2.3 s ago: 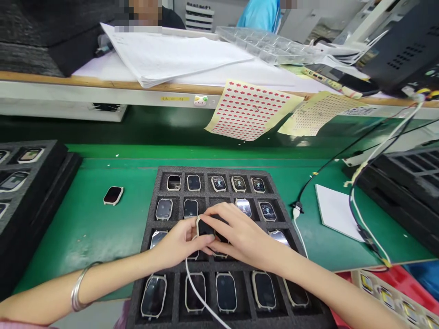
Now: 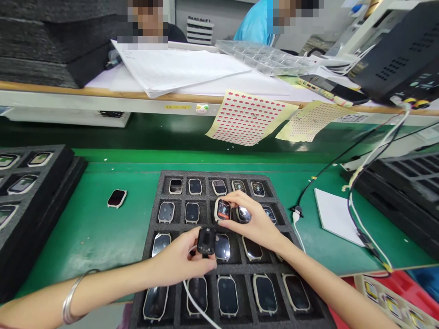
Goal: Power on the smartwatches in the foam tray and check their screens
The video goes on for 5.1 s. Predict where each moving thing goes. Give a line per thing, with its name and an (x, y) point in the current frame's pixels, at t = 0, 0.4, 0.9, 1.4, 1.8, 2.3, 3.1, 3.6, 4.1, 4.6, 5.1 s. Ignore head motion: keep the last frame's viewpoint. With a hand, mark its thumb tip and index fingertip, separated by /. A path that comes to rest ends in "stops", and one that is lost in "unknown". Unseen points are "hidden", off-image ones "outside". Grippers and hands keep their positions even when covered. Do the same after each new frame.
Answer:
black charging dock with white cable: (206, 240) (193, 233) (185, 226) hidden hidden hidden (187, 231) (172, 228) (171, 230) hidden hidden
gray foam tray of smartwatches: (222, 249) (222, 249) (222, 249) (222, 249) (221, 241) (220, 219) stops
silver smartwatch: (224, 209) (220, 202) (216, 195) stops
silver smartwatch: (192, 212) (190, 212) (197, 210) (187, 230) (187, 228) (185, 224) (191, 195) stops
silver smartwatch: (166, 212) (166, 212) (166, 212) (166, 212) (166, 212) (166, 212) (166, 212) (165, 196) (171, 210) (171, 229) (169, 235)
left hand: (215, 261)/(216, 246) (201, 247)/(202, 235) (196, 247)/(193, 231) (198, 232)/(196, 232) (196, 230)/(193, 237) (194, 227)/(192, 232) (193, 241)/(192, 233) (182, 238)/(182, 236) (181, 240)/(182, 231) (177, 231)/(182, 223) (177, 238)/(180, 230)
right hand: (220, 223)/(217, 205) (202, 218)/(196, 208) (201, 223)/(194, 205) (195, 237)/(185, 219) (197, 309)/(185, 306) (201, 299)/(202, 254) (193, 201)/(187, 185) (166, 200)/(167, 199) (172, 221)/(163, 200) (172, 237)/(165, 220) (168, 252)/(162, 223)

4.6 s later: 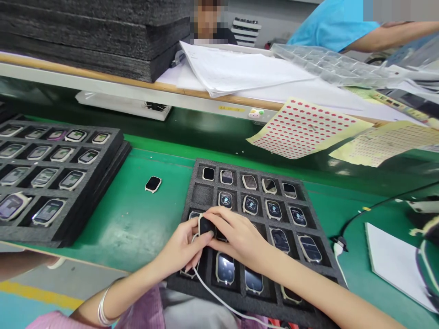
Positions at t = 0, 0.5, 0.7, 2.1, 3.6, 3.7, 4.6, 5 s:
black charging dock with white cable: hidden hidden hidden (212, 255) hidden hidden hidden (196, 245)
silver smartwatch: (207, 228) (207, 234) (207, 234) (209, 195) (204, 195) stops
silver smartwatch: (194, 218) (194, 218) (194, 218) (194, 218) (199, 244) (200, 249) (204, 250) (213, 215)
left hand: (215, 231)/(216, 225) (214, 238)/(214, 231) (213, 237)/(214, 231) (224, 290)/(221, 252) unknown
right hand: (208, 236)/(202, 218) (205, 249)/(202, 220) (206, 249)/(202, 220) (206, 207)/(207, 190) (207, 259)/(192, 239) (209, 259)/(196, 238) (204, 267)/(198, 239) (207, 234)/(204, 209)

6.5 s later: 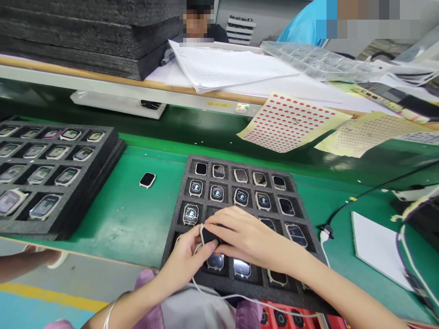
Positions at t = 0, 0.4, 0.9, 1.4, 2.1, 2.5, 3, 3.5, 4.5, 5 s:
silver smartwatch: (209, 237) (210, 242) (211, 242) (210, 244) (205, 234) (206, 246) (212, 243) (211, 244) (211, 245) (221, 235)
left hand: (218, 240)/(221, 229) (218, 245)/(221, 240) (218, 247)/(221, 241) (218, 248)/(218, 249) (208, 233)/(209, 244) (209, 247)/(212, 260) (217, 245)/(216, 242) (212, 243)/(216, 242) (212, 246)/(213, 245) (218, 250)/(216, 255)
right hand: (215, 248)/(204, 228) (218, 261)/(205, 228) (215, 253)/(207, 233) (214, 259)/(206, 236) (210, 233)/(202, 224) (215, 244)/(203, 230) (216, 259)/(203, 229) (214, 256)/(201, 228) (214, 257)/(202, 229) (224, 246)/(215, 222)

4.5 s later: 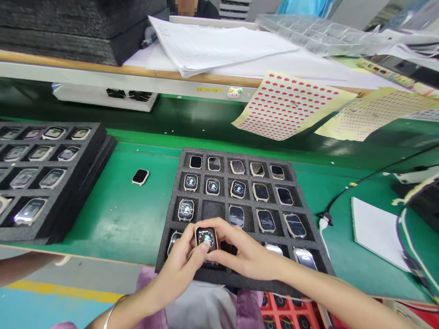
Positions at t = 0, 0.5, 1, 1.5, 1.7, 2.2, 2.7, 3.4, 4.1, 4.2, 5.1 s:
black charging dock with white cable: hidden (205, 234) (211, 253) hidden hidden hidden hidden hidden hidden hidden hidden
silver smartwatch: (206, 240) (216, 230) (212, 235) (206, 240) (206, 240) (204, 236) (203, 241) (205, 240) (204, 238) (204, 239) (210, 236)
left hand: (207, 242)/(209, 240) (214, 245)/(212, 250) (217, 256)/(216, 247) (211, 245)/(215, 243) (209, 246)/(215, 240) (207, 240)/(212, 233) (207, 241)/(212, 238) (207, 243)/(210, 239) (209, 244)/(211, 230) (209, 244)/(211, 232) (210, 242)/(212, 247)
right hand: (208, 254)/(195, 225) (219, 242)/(208, 218) (219, 245)/(204, 226) (209, 256)/(199, 225) (208, 260)/(198, 225) (207, 252)/(195, 219) (212, 240)/(197, 226) (210, 262)/(195, 219) (211, 249)/(195, 218) (212, 249)/(194, 218) (213, 257)/(201, 220)

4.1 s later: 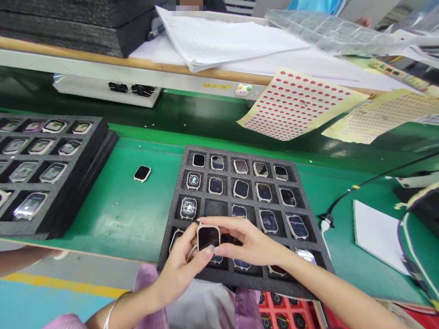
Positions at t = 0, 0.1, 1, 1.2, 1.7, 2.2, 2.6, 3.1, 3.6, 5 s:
black charging dock with white cable: hidden hidden hidden (207, 232) (223, 231) (224, 239) hidden hidden hidden (239, 237)
silver smartwatch: (209, 239) (208, 239) (214, 236) (229, 214) (218, 216) stops
silver smartwatch: (239, 212) (239, 212) (239, 212) (239, 212) (241, 220) (241, 245) (226, 239) (227, 248) (232, 245) (244, 222)
left hand: (214, 244)/(215, 230) (214, 245)/(215, 232) (215, 242)/(216, 247) (211, 241)/(215, 233) (234, 243)/(231, 237) (241, 261)/(237, 242) (236, 245)/(239, 239) (233, 252)/(235, 248) (240, 258)/(237, 239) (251, 268)/(248, 249)
right hand: (216, 250)/(199, 217) (217, 250)/(199, 218) (218, 257)/(206, 220) (222, 230)/(214, 206) (244, 228)/(239, 218) (250, 250)/(238, 228) (231, 253)/(220, 231) (232, 271)/(224, 232) (238, 254)/(229, 227) (272, 229)/(266, 212)

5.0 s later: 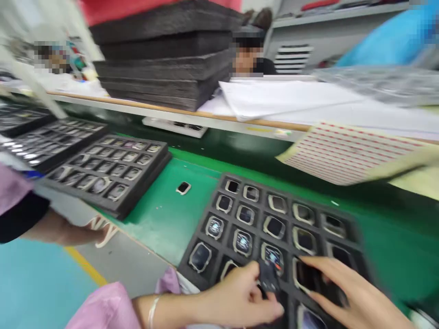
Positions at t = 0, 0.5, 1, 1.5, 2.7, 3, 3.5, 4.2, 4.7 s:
black charging dock with white cable: (268, 277) hidden hidden hidden hidden hidden hidden hidden (274, 303)
silver smartwatch: (309, 277) (284, 296) (285, 301) (283, 299) (290, 310) (291, 311) (293, 311) (290, 309) (336, 302)
left hand: (280, 318)/(278, 295) (295, 325)/(293, 294) (290, 315)/(288, 309) (286, 312)/(286, 311) (290, 322)/(288, 319) (290, 321)/(289, 319) (290, 324)/(292, 313) (293, 324)/(292, 317) outside/(285, 316)
right hand: (313, 287)/(305, 263) (290, 313)/(271, 278) (288, 316)/(270, 281) (283, 321)/(272, 283) (282, 325)/(278, 291) (283, 325)/(278, 291) (285, 328)/(279, 292) (280, 322)/(272, 291) (337, 318)/(327, 277)

